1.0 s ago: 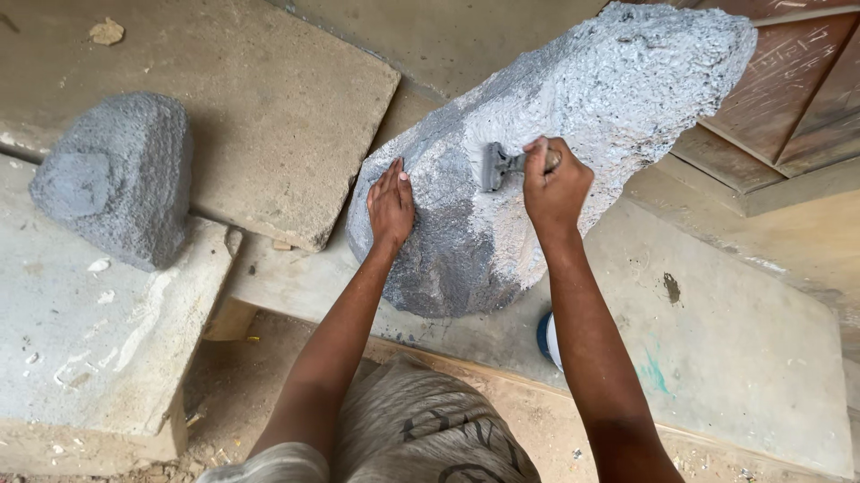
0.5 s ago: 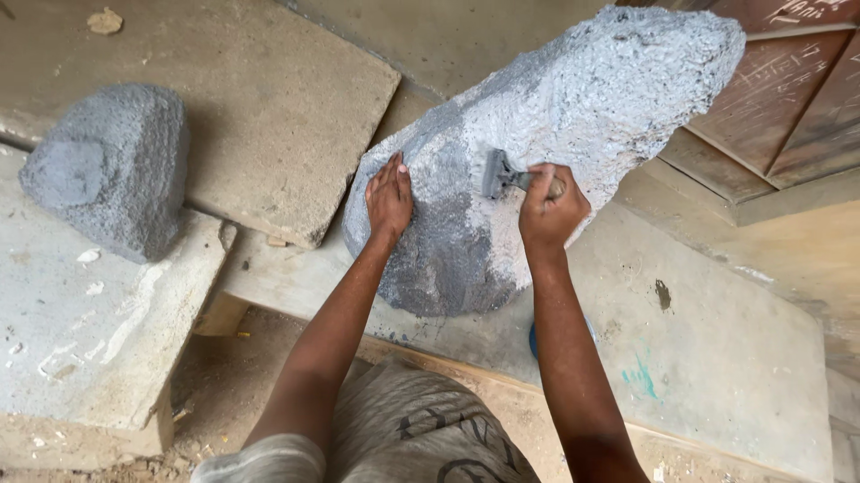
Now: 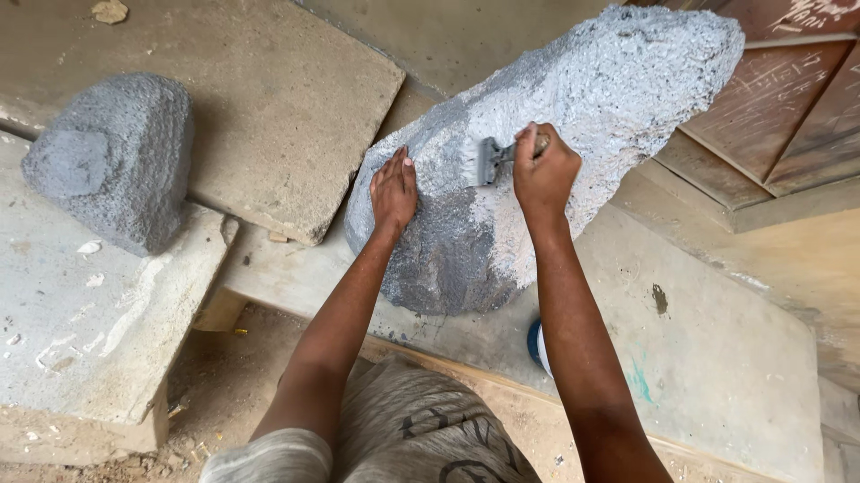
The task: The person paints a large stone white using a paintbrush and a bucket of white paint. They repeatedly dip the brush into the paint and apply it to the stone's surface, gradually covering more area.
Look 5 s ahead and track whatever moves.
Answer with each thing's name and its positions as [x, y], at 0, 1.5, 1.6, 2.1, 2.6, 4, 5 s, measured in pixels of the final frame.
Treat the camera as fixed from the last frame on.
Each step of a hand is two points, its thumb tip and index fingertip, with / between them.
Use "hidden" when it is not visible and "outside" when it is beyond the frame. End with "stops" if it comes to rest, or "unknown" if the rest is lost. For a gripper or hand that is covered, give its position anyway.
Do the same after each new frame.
paintbrush with grey bristles: [500, 156] [472, 145] [476, 134] [476, 131] [476, 135] [466, 156] [474, 195]
left hand: [410, 156]/[404, 141] [408, 161]/[404, 145] [405, 162]/[404, 145] [392, 164]/[388, 140] [394, 163]/[389, 140] [381, 147]/[382, 130] [384, 161]/[386, 139]
right hand: [531, 129]/[520, 138] [501, 110]/[492, 124] [500, 107]/[491, 122] [499, 96]/[491, 110] [497, 105]/[491, 117] [488, 135]/[480, 144] [500, 183]/[491, 186]

